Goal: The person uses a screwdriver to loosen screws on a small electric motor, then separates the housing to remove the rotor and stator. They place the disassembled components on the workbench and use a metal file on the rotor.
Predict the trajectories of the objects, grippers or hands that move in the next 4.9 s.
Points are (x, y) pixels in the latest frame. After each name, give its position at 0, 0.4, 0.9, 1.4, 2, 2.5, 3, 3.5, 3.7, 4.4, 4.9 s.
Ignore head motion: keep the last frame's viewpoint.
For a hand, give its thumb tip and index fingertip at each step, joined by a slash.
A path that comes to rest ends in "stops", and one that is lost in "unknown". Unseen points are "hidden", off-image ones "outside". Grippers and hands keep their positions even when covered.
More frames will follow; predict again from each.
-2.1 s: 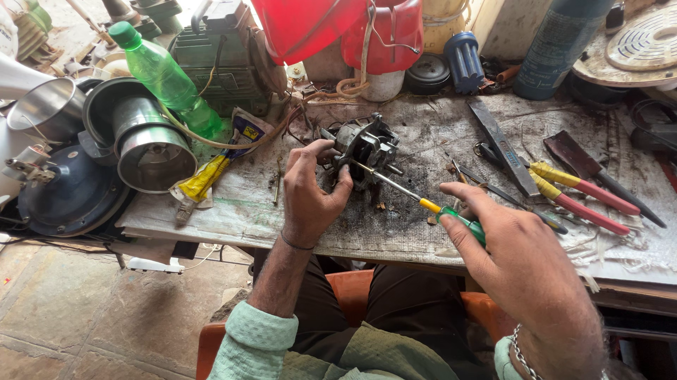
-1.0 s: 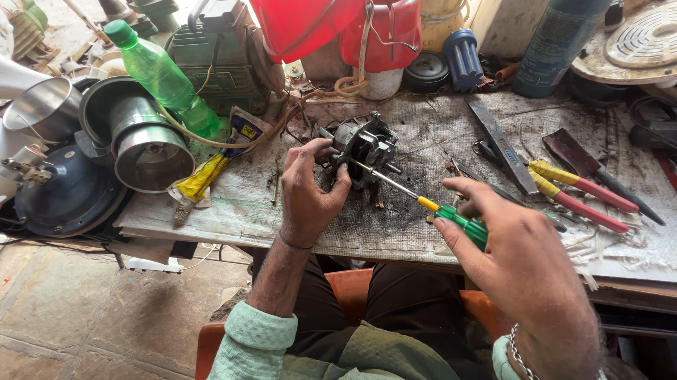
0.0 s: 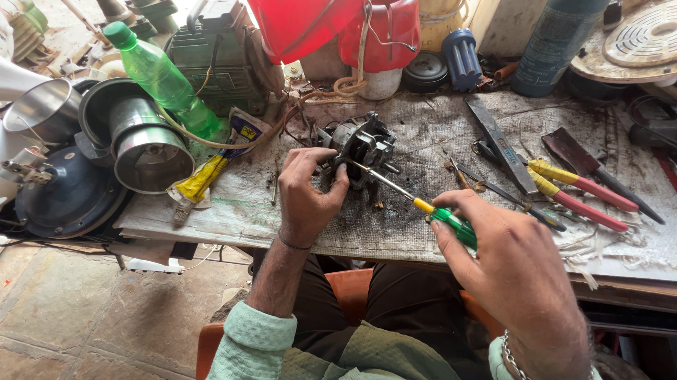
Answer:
green-handled screwdriver with yellow collar: (422, 205) (423, 204) (426, 204) (428, 204) (428, 204) (430, 205) (419, 201) (425, 204) (425, 203) (420, 201) (411, 197)
right hand: (436, 227)/(440, 203) (436, 225)/(441, 202) (447, 226)/(453, 207) (444, 228)/(442, 194) (444, 227)/(443, 195) (453, 224)/(452, 202) (437, 226)/(435, 198) (440, 218)/(443, 202) (437, 223)/(447, 191) (445, 225)/(442, 193) (430, 221)/(437, 176)

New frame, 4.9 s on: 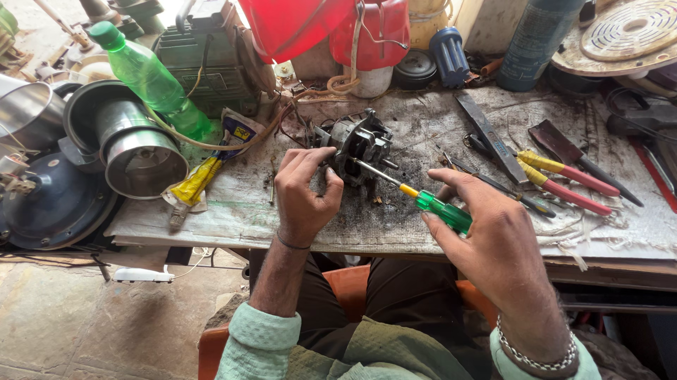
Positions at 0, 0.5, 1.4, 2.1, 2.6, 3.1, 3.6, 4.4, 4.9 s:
left hand: (328, 171)/(331, 148) (329, 170)/(331, 148) (317, 162)/(304, 134) (331, 169)/(313, 131) (340, 168)/(326, 145) (337, 165)/(327, 148) (336, 165)/(326, 153) (337, 163)/(320, 135) (339, 164)/(322, 141)
right hand: (428, 214)/(433, 169) (428, 210)/(428, 175) (421, 216)/(433, 170) (419, 214)/(431, 170) (423, 210)/(429, 169) (432, 209)/(441, 179) (429, 213)/(431, 187) (423, 217)/(423, 188) (424, 215)/(423, 184)

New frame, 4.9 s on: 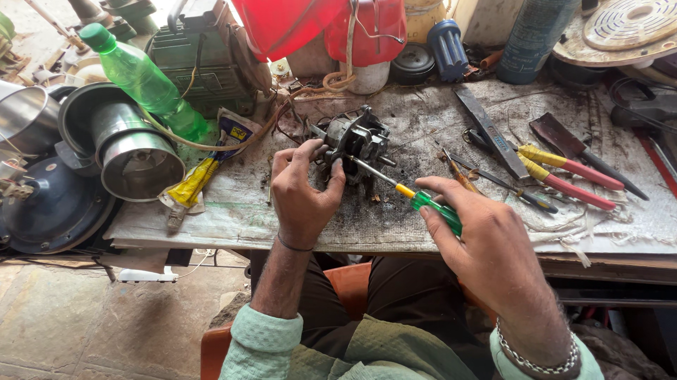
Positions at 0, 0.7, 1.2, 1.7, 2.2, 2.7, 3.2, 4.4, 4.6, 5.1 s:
left hand: (337, 162)/(320, 139) (336, 163)/(315, 138) (331, 162)/(306, 131) (333, 161)/(305, 128) (332, 162)/(305, 129) (332, 163)/(303, 129) (333, 163)/(305, 128) (332, 163)/(306, 128) (332, 162)/(302, 128) (332, 163)/(296, 126)
right hand: (424, 213)/(422, 181) (421, 218)/(424, 173) (427, 208)/(425, 174) (423, 212)/(427, 167) (423, 212)/(425, 171) (423, 211)/(428, 167) (423, 214)/(424, 177) (423, 217)/(434, 159) (422, 218)/(434, 157) (425, 209)/(433, 164)

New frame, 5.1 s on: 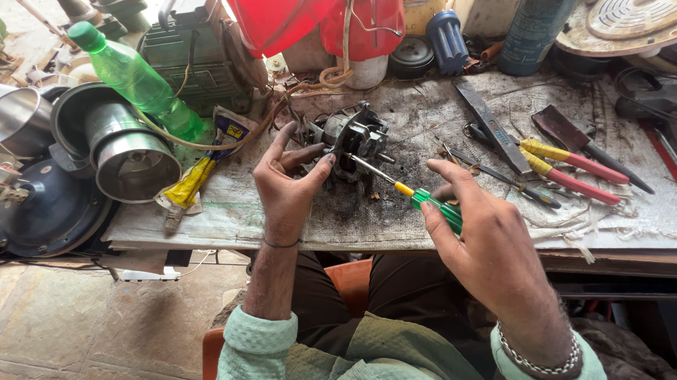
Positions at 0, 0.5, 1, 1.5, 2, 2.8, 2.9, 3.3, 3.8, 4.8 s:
right hand: (425, 206)/(433, 160) (421, 211)/(425, 169) (419, 213)/(429, 164) (420, 208)/(426, 189) (422, 209)/(430, 190) (418, 207)/(421, 181) (419, 209)/(425, 179) (423, 210)/(427, 194) (421, 212)/(420, 184) (420, 215)/(417, 188)

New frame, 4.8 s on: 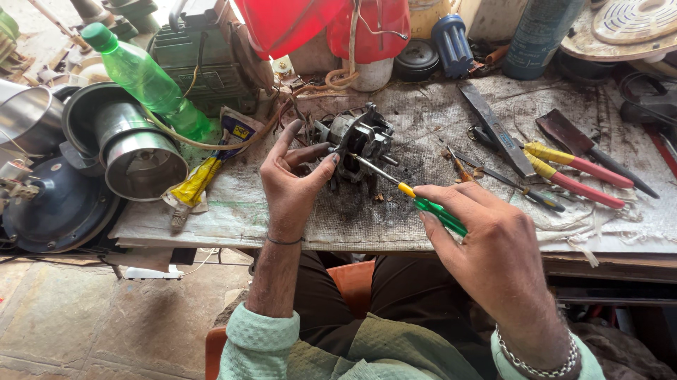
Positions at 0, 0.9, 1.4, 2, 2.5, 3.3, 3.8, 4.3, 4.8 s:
green-handled screwdriver with yellow collar: (406, 189) (406, 192) (406, 192) (408, 188) (409, 190) (408, 191) (409, 190) (422, 186) (401, 180)
left hand: (334, 160)/(300, 121) (335, 160)/(300, 122) (334, 160)/(300, 121) (334, 161)/(300, 121) (334, 160)/(299, 122) (334, 160)/(300, 121) (338, 156)/(323, 135) (340, 165)/(328, 142) (347, 172)/(339, 147)
right hand: (424, 216)/(421, 190) (420, 214)/(421, 190) (422, 214)/(430, 186) (422, 216)/(426, 185) (422, 209)/(425, 185) (420, 211)/(420, 186) (423, 212)/(424, 184) (432, 210)/(438, 172) (392, 187)/(395, 171)

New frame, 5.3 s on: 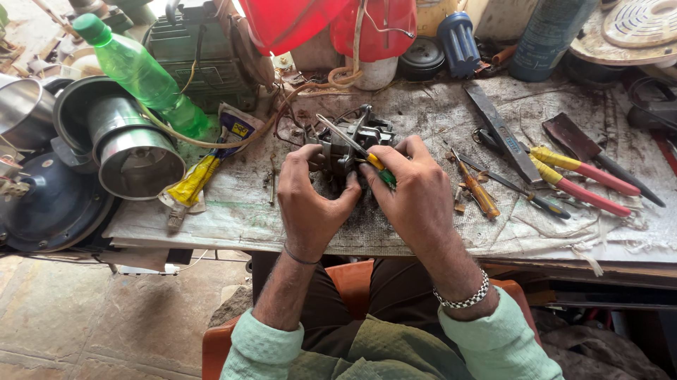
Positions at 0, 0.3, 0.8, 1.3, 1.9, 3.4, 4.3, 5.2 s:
green-handled screwdriver with yellow collar: (373, 160) (377, 158) (380, 161) (388, 160) (394, 160) (448, 148) (469, 141) (469, 149)
small electric motor: (358, 148) (353, 150) (356, 147) (360, 144) (363, 143) (359, 150) (358, 152) (366, 160)
long thin screw: hidden (363, 159) (365, 158) (371, 157) (373, 160) hidden hidden (271, 194)
left hand: (350, 174)/(321, 147) (352, 173)/(322, 145) (353, 174)/(334, 146) (355, 172)/(344, 144) (355, 173)/(344, 148) (318, 214)/(307, 185) (319, 178)/(337, 121) (364, 189)/(359, 130)
right hand: (366, 169)/(373, 151) (372, 167)/(378, 152) (375, 167)/(378, 153) (382, 167)/(387, 158) (385, 171)/(395, 161) (456, 172)/(458, 142) (481, 155)/(487, 144) (506, 161)/(517, 133)

